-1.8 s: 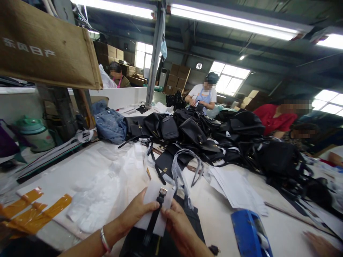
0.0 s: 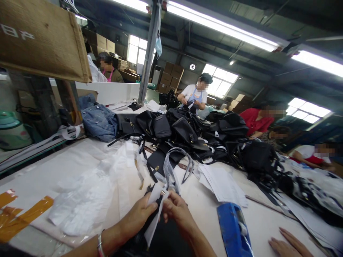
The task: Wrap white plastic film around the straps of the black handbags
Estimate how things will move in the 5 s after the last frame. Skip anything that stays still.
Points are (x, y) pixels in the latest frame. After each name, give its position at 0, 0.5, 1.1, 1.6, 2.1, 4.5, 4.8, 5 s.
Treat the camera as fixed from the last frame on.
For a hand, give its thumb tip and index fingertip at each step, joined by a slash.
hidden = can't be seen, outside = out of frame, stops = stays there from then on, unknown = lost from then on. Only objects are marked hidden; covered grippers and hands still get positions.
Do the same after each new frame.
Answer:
black handbag with gold zipper and buckled straps: (163, 239) (165, 241) (158, 243) (156, 241) (158, 238) (174, 232) (174, 238) (164, 247)
white plastic film sheet: (155, 211) (156, 215) (152, 218) (153, 213) (154, 209) (161, 215) (158, 219) (157, 220)
left hand: (161, 202)/(165, 198) (162, 204)/(166, 204) (160, 200)/(167, 216) (162, 204)/(167, 212) (162, 202)/(164, 208) (167, 207)/(161, 204) (170, 212)/(163, 206) (171, 213)/(165, 207)
right hand: (164, 200)/(161, 200) (166, 205)/(163, 204) (163, 208)/(160, 206) (160, 202)/(162, 205) (162, 199)/(163, 203) outside outside outside

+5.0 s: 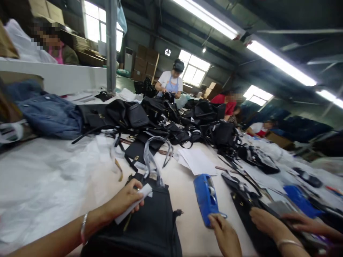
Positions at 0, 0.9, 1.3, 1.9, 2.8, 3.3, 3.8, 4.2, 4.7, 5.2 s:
black handbag with gold zipper and buckled straps: (142, 223) (131, 222) (136, 222) (136, 221) hidden hidden (148, 220) (132, 232) (132, 226) (142, 200)
white plastic film sheet: (134, 203) (127, 201) (128, 203) (125, 195) hidden hidden (131, 196) (124, 199) (124, 203) (126, 194)
left hand: (147, 193)/(142, 190) (140, 189)/(140, 188) (141, 188)/(139, 187) (126, 192)/(131, 202) unknown
right hand: (210, 217)/(209, 220) (146, 187)/(147, 183) (141, 184)/(142, 188) (126, 198)/(127, 197) (222, 202)/(223, 209) (226, 207)/(228, 216) (223, 226)/(227, 234) (157, 201)/(154, 204) (134, 200)/(132, 192) (135, 194)/(136, 180)

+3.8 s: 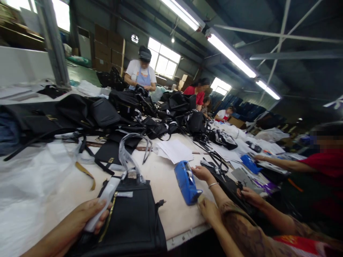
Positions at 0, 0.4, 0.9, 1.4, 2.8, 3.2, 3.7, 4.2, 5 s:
black handbag with gold zipper and buckled straps: (129, 221) (109, 240) (110, 233) (119, 203) (122, 220) (119, 213) (112, 213) (115, 205) (106, 218)
white plastic film sheet: (103, 203) (104, 204) (106, 210) (105, 206) (98, 212) (88, 220) stops
left hand: (109, 200)/(108, 212) (107, 204)/(106, 213) (105, 211)/(108, 208) (104, 189)/(110, 202) (111, 194)/(104, 201) (156, 207)/(158, 212) (158, 199)/(156, 210) (153, 197)/(154, 207) (148, 191)/(152, 202)
right hand: (201, 204)/(204, 210) (136, 200)/(133, 204) (110, 206)/(106, 198) (111, 199)/(111, 184) (165, 197)/(164, 194) (150, 185)/(150, 182) (141, 175)/(139, 179) (139, 173)/(136, 170) (164, 193)/(158, 183)

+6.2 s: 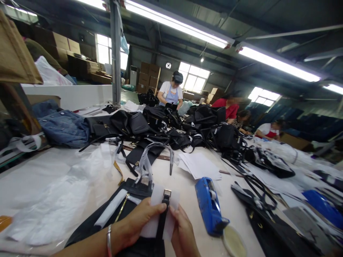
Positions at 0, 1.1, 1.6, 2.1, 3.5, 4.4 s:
black handbag with gold zipper and buckled straps: (121, 221) (120, 222) (118, 220) (118, 220) (118, 221) (134, 209)
white plastic film sheet: (161, 213) (168, 218) (170, 219) (168, 213) (172, 208) (179, 212)
left hand: (166, 205)/(170, 204) (172, 209)/(176, 207) (170, 208)/(175, 206) (171, 208)/(173, 214) (172, 213)/(174, 216) (171, 221)/(180, 221)
right hand: (172, 206)/(168, 196) (175, 197)/(171, 199) (186, 207)/(173, 199) (171, 203)/(169, 202) (177, 205)/(175, 211) (182, 207)/(181, 215)

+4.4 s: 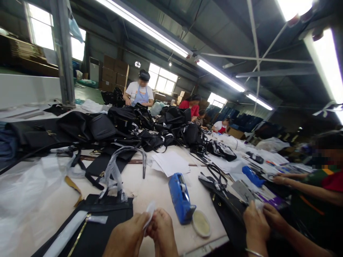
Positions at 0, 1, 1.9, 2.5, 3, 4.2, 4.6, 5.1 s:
black handbag with gold zipper and buckled straps: (94, 232) (85, 244) (79, 251) outside (68, 253) outside (83, 250) (85, 245)
white plastic film sheet: (150, 216) (136, 228) (136, 227) (135, 230) (135, 230) (135, 227) (132, 228) (134, 229)
left hand: (142, 228)/(151, 224) (146, 216)/(141, 225) (146, 212)/(141, 222) (145, 215)/(141, 222) (144, 220)/(146, 223) (141, 221)/(145, 223) (142, 219)/(141, 227) (143, 219)/(142, 226)
right hand: (152, 209)/(152, 218) (170, 205)/(168, 206) unknown

